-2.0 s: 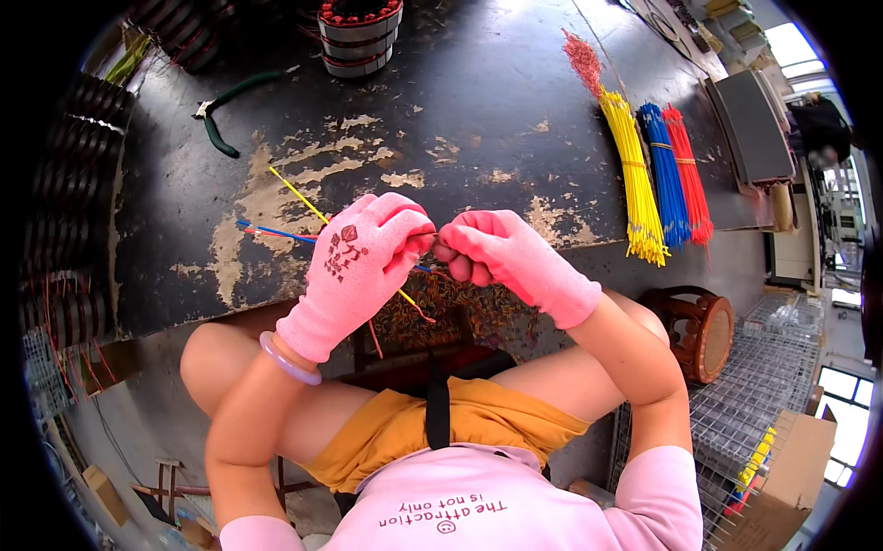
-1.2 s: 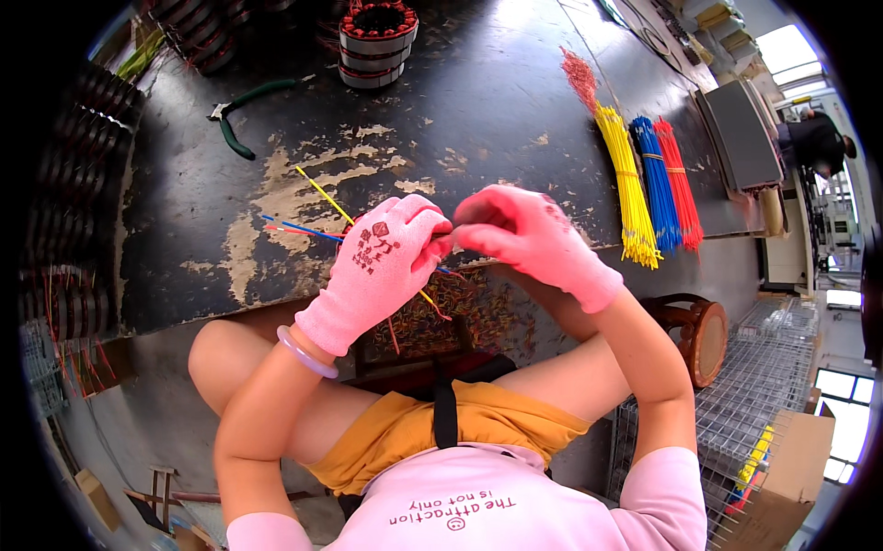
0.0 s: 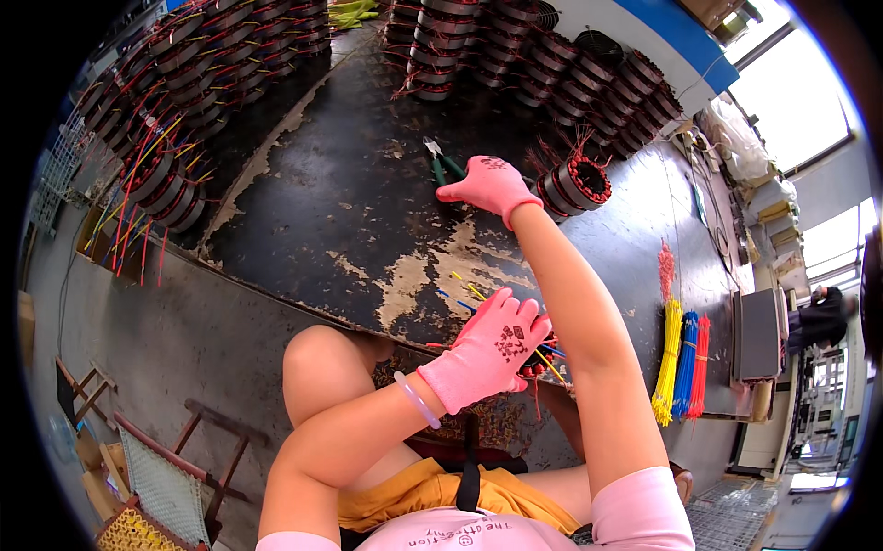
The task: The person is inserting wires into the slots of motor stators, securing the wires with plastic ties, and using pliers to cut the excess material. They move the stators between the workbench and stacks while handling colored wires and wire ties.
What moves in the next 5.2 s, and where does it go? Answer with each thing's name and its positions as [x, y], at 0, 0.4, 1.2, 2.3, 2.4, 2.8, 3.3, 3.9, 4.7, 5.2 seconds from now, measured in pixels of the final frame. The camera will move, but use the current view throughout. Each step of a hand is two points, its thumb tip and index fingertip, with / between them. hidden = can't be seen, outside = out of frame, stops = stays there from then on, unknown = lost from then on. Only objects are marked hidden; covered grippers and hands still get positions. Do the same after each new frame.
green-handled cutting pliers: [446, 164] [618, 305] [591, 354] [584, 344] [586, 341] [586, 354] stops
stator with red, blue and yellow leads: [533, 355] [510, 316] [509, 302] stops
left hand: [517, 384]/[536, 321] [502, 352]/[537, 292] [489, 334]/[534, 281] [489, 332]/[533, 279] [490, 332]/[532, 279] [490, 331]/[520, 263] unknown
right hand: [441, 190]/[469, 181] [621, 329]/[574, 304] [580, 373]/[557, 380] [578, 351]/[554, 364] [579, 347]/[555, 361] [584, 364]/[550, 379] [583, 353]/[554, 371] [581, 349]/[551, 368] [587, 371]/[560, 391] [580, 361]/[559, 381]

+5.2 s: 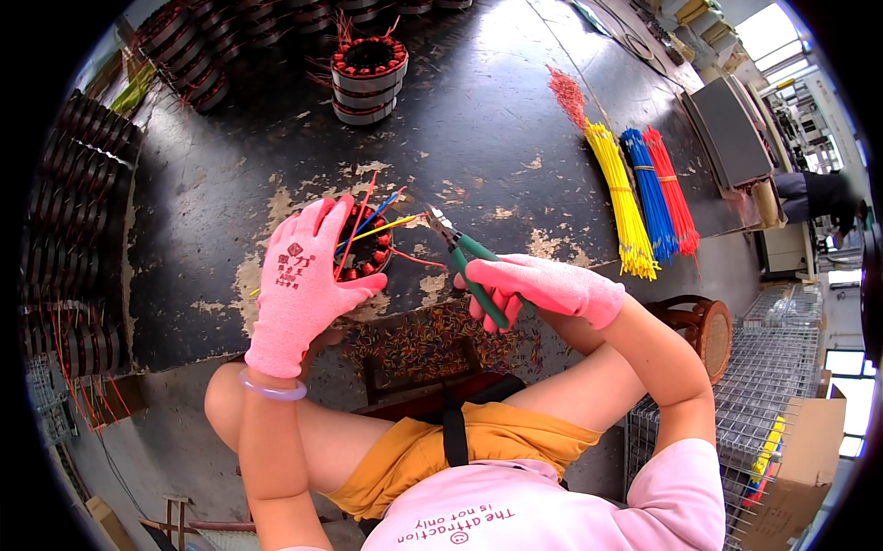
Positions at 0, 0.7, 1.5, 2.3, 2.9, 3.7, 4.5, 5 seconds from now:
green-handled cutting pliers: [464, 251] [463, 249] [452, 252] [239, 165] [235, 175] stops
stator with red, blue and yellow leads: [356, 242] [355, 244] [341, 245] [288, 289] [274, 300] [44, 345] [66, 336] [68, 339]
left hand: [374, 280]/[344, 198] [377, 281]/[345, 199] [367, 273]/[318, 202] [308, 322]/[274, 247] [296, 334]/[259, 254] unknown
right hand: [468, 266]/[471, 295] [467, 257]/[461, 284] [458, 253]/[454, 291] [239, 189]/[267, 143] [406, 194]/[395, 141] [478, 210]/[465, 167] [476, 214]/[463, 171] [470, 200]/[456, 159]

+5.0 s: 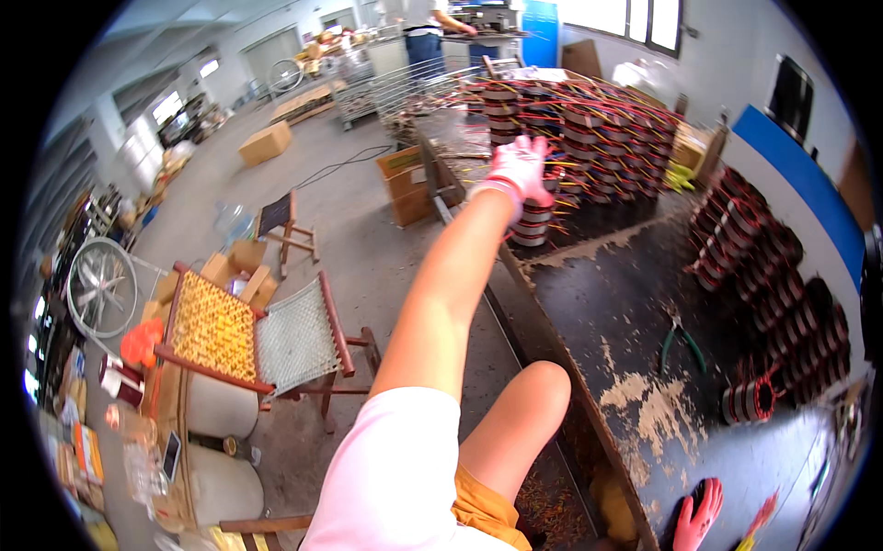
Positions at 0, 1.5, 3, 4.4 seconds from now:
stator with red copper windings: [759, 399] [682, 477] [675, 480] [655, 485]
yellow wire: hidden hidden outside [641, 436]
left hand: [550, 201]/[539, 136] [686, 465]/[702, 458] [648, 496]/[676, 494] [685, 466]/[696, 460]
right hand: [689, 498]/[712, 476] [641, 499]/[669, 483] outside [671, 481]/[673, 487]

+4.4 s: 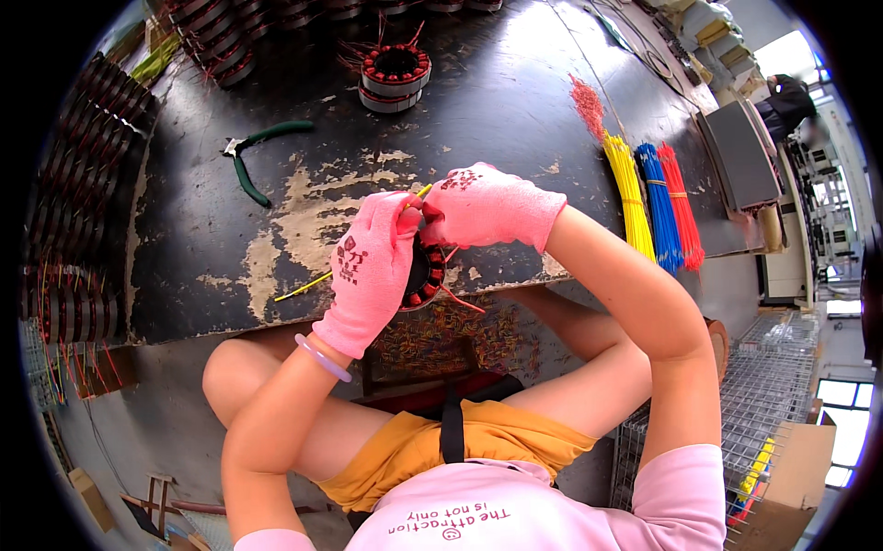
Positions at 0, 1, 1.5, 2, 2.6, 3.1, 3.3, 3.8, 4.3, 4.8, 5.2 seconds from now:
left hand: [412, 218]/[413, 197] [413, 228]/[414, 208] [405, 231]/[407, 216] [421, 234]/[422, 208] [434, 240]/[441, 216] [424, 235]/[424, 216] [434, 247]/[437, 227] [440, 262]/[443, 245] [451, 262]/[447, 250] stops
right hand: [430, 236]/[446, 229] [465, 247]/[456, 233] [516, 235]/[521, 219] [469, 266]/[463, 256] [585, 143]/[561, 143] [433, 234]/[428, 243] [461, 250]/[452, 247] [473, 256]/[468, 244] [462, 238]/[457, 240] [460, 264]/[452, 273] [462, 252]/[465, 244]

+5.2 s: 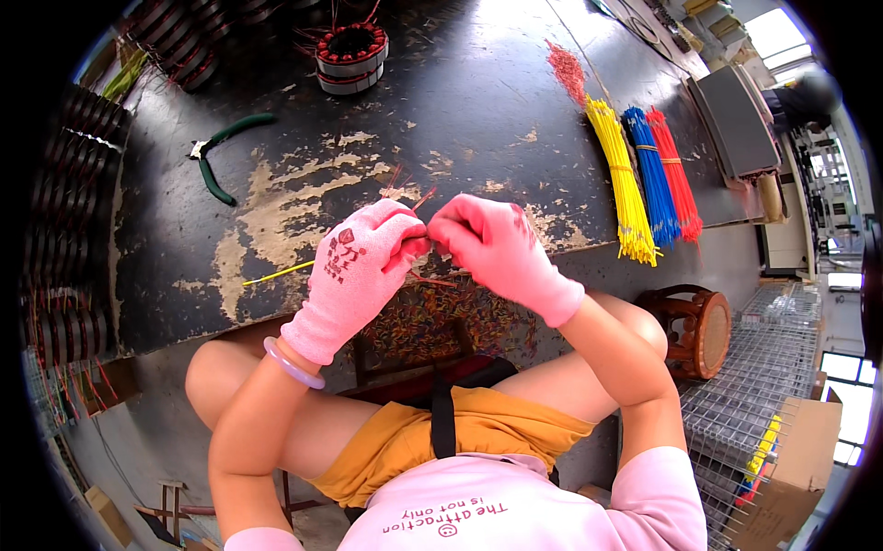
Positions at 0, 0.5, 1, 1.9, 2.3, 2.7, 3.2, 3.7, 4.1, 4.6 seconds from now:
yellow wire: [312, 263] [310, 263] [309, 264] [309, 263] [306, 265] [309, 263] [310, 263] [312, 261] [389, 241] [365, 239]
left hand: [417, 245]/[415, 234] [415, 245]/[415, 235] [413, 248]/[412, 237] [416, 250]/[417, 239] [414, 251]/[416, 241] [412, 248]/[414, 240] [415, 247]/[415, 240] [420, 247]/[416, 242] [384, 233]/[393, 210] [365, 218]/[372, 187]
right hand: [430, 233]/[435, 224] [440, 239]/[429, 258] [433, 236]/[441, 241] [434, 257]/[441, 242] [436, 254]/[449, 225] [451, 247]/[451, 246] [434, 235]/[437, 259] [443, 248]/[455, 242] [430, 244]/[423, 230] [419, 246]/[416, 242]

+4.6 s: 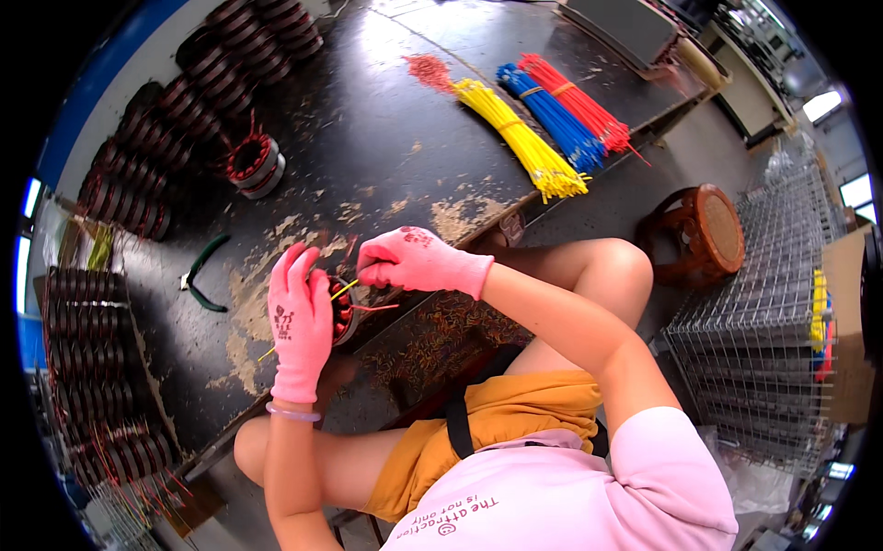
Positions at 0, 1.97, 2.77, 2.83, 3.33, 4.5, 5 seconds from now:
yellow wire: [335, 293] [298, 324] stops
blue wire: hidden [534, 128] [294, 347] [294, 347] [282, 337] [299, 342] [302, 339]
right hand: [368, 279]/[368, 278] [611, 187]/[608, 193] [356, 275]/[355, 271] [362, 274]/[359, 268] [368, 265]/[361, 258] [389, 277]/[362, 255] [383, 277]/[381, 267]

